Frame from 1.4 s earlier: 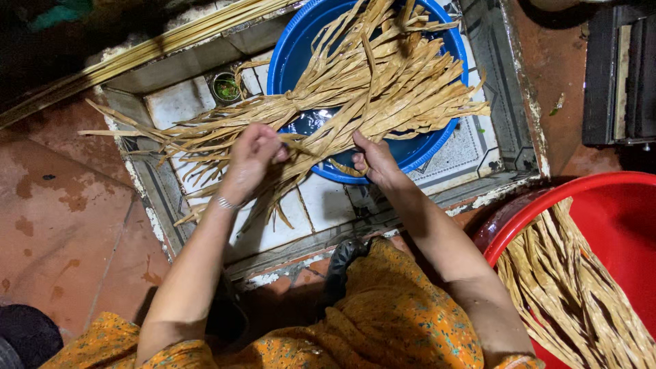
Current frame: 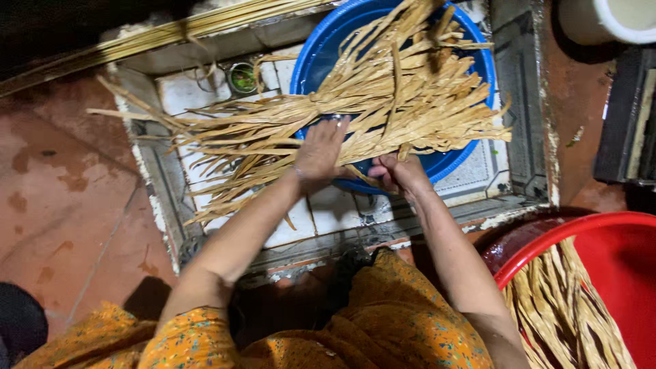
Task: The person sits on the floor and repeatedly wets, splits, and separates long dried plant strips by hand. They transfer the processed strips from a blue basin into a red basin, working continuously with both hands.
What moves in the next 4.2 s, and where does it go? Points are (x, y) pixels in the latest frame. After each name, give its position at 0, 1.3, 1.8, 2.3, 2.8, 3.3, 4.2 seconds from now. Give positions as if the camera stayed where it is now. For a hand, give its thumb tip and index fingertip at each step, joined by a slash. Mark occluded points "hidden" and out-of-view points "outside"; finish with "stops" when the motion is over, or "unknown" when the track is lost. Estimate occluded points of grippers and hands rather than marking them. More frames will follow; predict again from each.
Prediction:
large bundle of dried plant strips: (343, 115) (328, 107) (326, 107) (327, 115) (323, 118) (329, 111) (327, 112)
small handful of dried plant strips: (374, 176) (450, 124) (442, 116) (359, 107) (349, 105) (363, 103) (345, 109)
dried binding strip: (314, 103) (314, 103) (294, 89) (272, 73) (326, 83) (311, 60) (293, 48)
left hand: (349, 173)/(345, 118) (334, 165)/(346, 129) (322, 90)/(315, 76) (297, 85)/(297, 80) (324, 112)/(304, 72) (328, 94)/(315, 96) (293, 51)/(301, 38)
right hand: (385, 154)/(380, 158) (447, 107)/(425, 116) (422, 106)/(422, 120) (340, 105)/(341, 86) (321, 96)/(327, 95) (343, 100)/(344, 102) (325, 109)/(328, 107)

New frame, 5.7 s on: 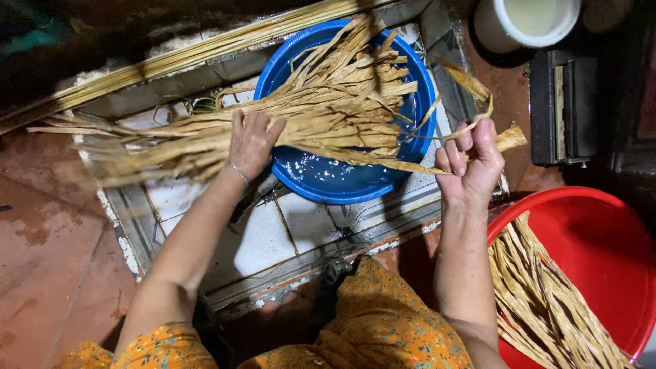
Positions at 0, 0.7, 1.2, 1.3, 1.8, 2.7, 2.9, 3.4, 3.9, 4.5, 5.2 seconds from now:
small handful of dried plant strips: (466, 146) (341, 146) (376, 162) (380, 156) (450, 165) (418, 160) (401, 164) (390, 155) (381, 161) (442, 163) (498, 162)
left hand: (269, 137)/(283, 120) (339, 132)/(348, 135) (363, 164)/(367, 173) (367, 164)/(370, 174) (363, 208)/(355, 212) (327, 154)/(332, 135) (332, 160)/(336, 140) (354, 188)/(354, 166) (374, 160)/(372, 160) (351, 198)/(346, 208) (288, 185)/(294, 171)
right hand: (482, 120)/(475, 129) (349, 171)/(345, 166) (380, 139)/(363, 144) (392, 133)/(376, 140) (536, 129)/(528, 134) (426, 126)/(425, 130) (406, 131)/(390, 134) (395, 130)/(385, 129) (393, 136)/(375, 139) (498, 133)/(492, 130) (620, 142)/(594, 137)

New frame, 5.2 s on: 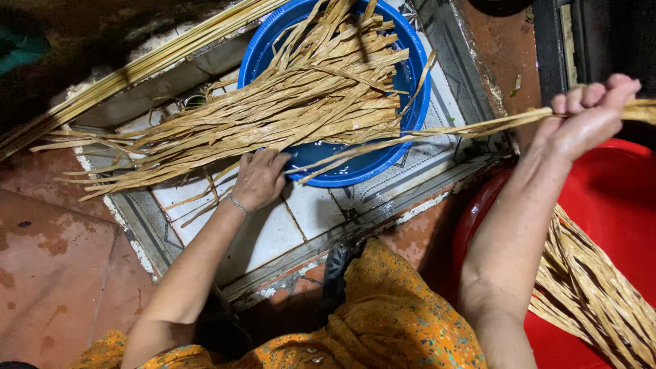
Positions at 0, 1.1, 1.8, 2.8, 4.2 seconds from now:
small handful of dried plant strips: (502, 123) (363, 136) (372, 134) (426, 122) (522, 150)
left hand: (284, 173)/(288, 158) (331, 161)/(328, 145) (362, 135)/(367, 147) (386, 172)/(387, 183) (323, 137)/(321, 131)
right hand: (640, 81)/(608, 80) (365, 115)/(356, 113) (372, 109)/(361, 117) (448, 86)/(449, 80) (631, 95)/(603, 97)

